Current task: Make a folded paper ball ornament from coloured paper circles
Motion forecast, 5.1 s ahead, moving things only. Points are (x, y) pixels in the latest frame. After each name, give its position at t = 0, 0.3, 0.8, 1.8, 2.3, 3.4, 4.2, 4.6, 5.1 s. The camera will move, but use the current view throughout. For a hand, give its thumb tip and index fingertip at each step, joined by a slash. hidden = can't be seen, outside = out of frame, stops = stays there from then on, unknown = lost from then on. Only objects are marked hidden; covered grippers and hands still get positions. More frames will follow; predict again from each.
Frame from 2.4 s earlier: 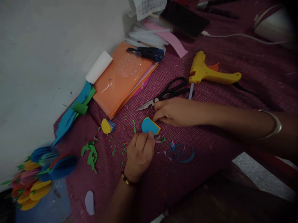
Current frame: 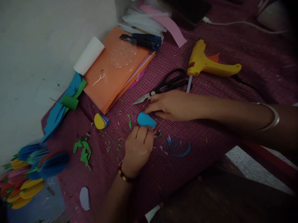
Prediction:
yellow hot glue gun: (209, 64) (209, 64) (209, 64) (209, 64) (209, 64) (207, 60) (169, 105) (165, 103) (176, 113)
blue folded paper circle: hidden hidden (126, 145) (138, 139) (139, 138) (130, 123) hidden hidden hidden
lilac folded paper circles: hidden hidden (137, 150) (136, 144) (136, 142) hidden hidden hidden hidden
left hand: (152, 133)/(152, 129) (152, 133)/(153, 131) (104, 126)/(133, 125) (121, 127)/(144, 121) (118, 127)/(143, 122) (129, 133)/(133, 129) (151, 147)/(155, 141) (150, 143)/(152, 140) (152, 144)/(154, 141)
right hand: (155, 114)/(149, 116) (156, 116)/(151, 118) (148, 124)/(150, 123) (145, 146)/(149, 140) (146, 140)/(152, 140) (190, 77)/(185, 61) (167, 126)/(167, 119) (160, 120)/(170, 122) (172, 131)/(163, 124)

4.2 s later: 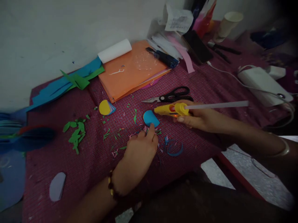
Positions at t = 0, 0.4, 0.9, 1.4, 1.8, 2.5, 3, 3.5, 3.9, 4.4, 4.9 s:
yellow hot glue gun: (176, 109) (174, 107) (181, 117) (175, 108) (173, 114) (204, 99) (207, 85) (213, 90) stops
blue folded paper circle: (151, 118) (151, 118) (151, 118) (151, 118) (151, 118) (151, 118) (151, 118) (147, 118) (149, 126) (152, 105) hidden
glued stack of coloured paper circles: (151, 119) (151, 119) (151, 119) (151, 119) (151, 119) (151, 119) (151, 119) (147, 119) (149, 125) (155, 103) (142, 111)
blue folded paper circle: hidden hidden hidden hidden hidden hidden (133, 111) (135, 111) (133, 110) (123, 118) (135, 116)
lilac folded paper circles: hidden hidden hidden hidden hidden hidden hidden hidden (124, 131) (119, 138) hidden
left hand: (149, 141)/(153, 138) (149, 139)/(151, 137) (151, 139)/(152, 138) (152, 140)/(152, 139) (152, 139)/(152, 140) (147, 138)/(150, 137) (127, 119)/(131, 115) (131, 114)/(130, 117) (130, 113)/(128, 118) (125, 121)/(119, 122) (137, 117)/(135, 122)
right hand: (177, 120)/(174, 118) (171, 115)/(175, 121) (177, 127)/(167, 123) (170, 117)/(164, 115) (170, 124)/(165, 124) (196, 110)/(188, 97) (200, 99)/(197, 90) (150, 124)/(150, 123) (153, 138)/(156, 138) (161, 125)/(163, 128) (154, 128)/(152, 130)

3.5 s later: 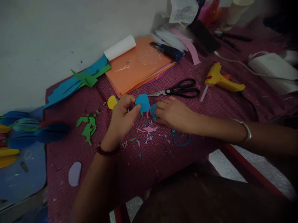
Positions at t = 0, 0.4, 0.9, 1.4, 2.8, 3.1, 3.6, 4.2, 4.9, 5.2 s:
blue folded paper circle: (154, 111) (156, 118) (160, 95) hidden (155, 91) stops
glued stack of coloured paper circles: (154, 111) (156, 117) (162, 92) (150, 103) (155, 92) stops
blue folded paper circle: (142, 103) (141, 101) (133, 108) (143, 107) (129, 90) (181, 104) (139, 87) (136, 99) (132, 93) (143, 96)
lilac folded paper circles: hidden (133, 121) (130, 126) hidden hidden hidden hidden hidden (142, 105) (148, 105)
left hand: (139, 106)/(139, 108) (138, 105)/(137, 109) (135, 111)/(129, 111) (145, 108)/(143, 113) (140, 88)/(141, 92) (189, 97)/(181, 107) (153, 76)/(158, 87) (153, 87)/(153, 94) (111, 75)/(140, 90) (129, 82)/(148, 88)
right hand: (157, 116)/(157, 115) (161, 128)/(164, 129) (170, 113)/(171, 116) (162, 118)/(160, 120) (201, 74)/(206, 93) (186, 81)/(189, 101) (167, 77)/(178, 93) (153, 86)/(152, 83) (153, 94)/(155, 99) (149, 105)/(153, 104)

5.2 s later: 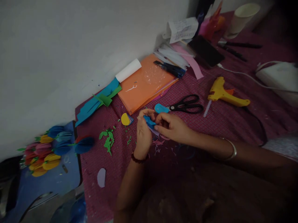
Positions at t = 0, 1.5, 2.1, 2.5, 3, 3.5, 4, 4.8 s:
blue folded paper circle: (162, 109) (162, 109) (162, 109) (162, 109) (162, 109) (163, 109) (177, 115) (174, 124)
glued stack of coloured paper circles: (162, 109) (162, 109) (162, 109) (162, 109) (162, 109) (163, 110) (177, 116) (173, 126)
blue folded paper circle: (149, 122) (157, 121) (163, 124) (169, 135) (158, 137) (155, 142) stops
lilac folded paper circles: (154, 131) (147, 134) (153, 132) hidden hidden hidden hidden (144, 153)
left hand: (139, 115)/(154, 114) (144, 113)/(151, 125) (163, 131)/(165, 132) (167, 134)/(164, 138) (156, 136)/(154, 140) (152, 140)/(151, 143) stops
right hand: (155, 127)/(159, 127) (159, 117)/(162, 118) (158, 114)/(164, 118) (166, 129)/(171, 134) (173, 114)/(169, 108) (167, 101)/(171, 104) (181, 118)/(184, 119) (185, 128)/(183, 128)

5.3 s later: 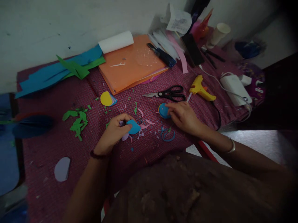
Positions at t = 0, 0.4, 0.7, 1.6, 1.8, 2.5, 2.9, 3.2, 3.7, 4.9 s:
blue folded paper circle: (164, 111) (163, 112) (174, 120) hidden hidden (171, 123) stops
glued stack of coloured paper circles: (163, 111) (163, 112) (175, 121) (172, 119) (172, 119) (171, 123) stops
blue folded paper circle: (133, 128) (133, 127) (138, 127) (168, 115) (174, 123) hidden hidden hidden hidden (166, 146)
lilac folded paper circles: (125, 136) (126, 136) (132, 135) hidden hidden hidden hidden hidden hidden (160, 154)
left hand: (133, 126)/(131, 126) (134, 126)/(130, 126) (143, 123)/(138, 122) (164, 119)/(162, 119) (165, 123)/(169, 118) (160, 126)/(161, 124) (160, 125)/(159, 127) (159, 125)/(159, 126) (160, 125)/(159, 127) (170, 141)/(166, 140)
right hand: (170, 112)/(163, 106) (171, 113)/(167, 111) (179, 116)/(173, 116) (186, 106)/(183, 106) (186, 108)/(185, 112) (183, 120)/(175, 114) (185, 126)/(184, 112) (183, 158)/(178, 154) (172, 153)/(168, 150) (171, 148)/(173, 141)

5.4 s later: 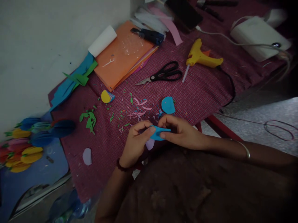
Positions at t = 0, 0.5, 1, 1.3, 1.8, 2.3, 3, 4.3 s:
blue folded paper circle: (159, 133) (162, 131) (168, 124) (169, 115) (175, 120) (167, 105) stops
lilac folded paper circles: (150, 144) (158, 144) hidden hidden hidden hidden hidden hidden
left hand: (155, 127)/(153, 131) (159, 130)/(157, 133) (156, 128)/(162, 126) (160, 119)/(165, 117) (163, 123)/(168, 122) (156, 109)/(161, 108) (158, 107)/(162, 106) (160, 106)/(164, 105)
right hand: (160, 134)/(162, 130) (166, 130)/(173, 132) (175, 120)/(176, 126) (180, 119)/(174, 108) (187, 120)/(182, 118) (194, 113)/(188, 112) (184, 115)/(181, 115) (184, 116)/(181, 117)

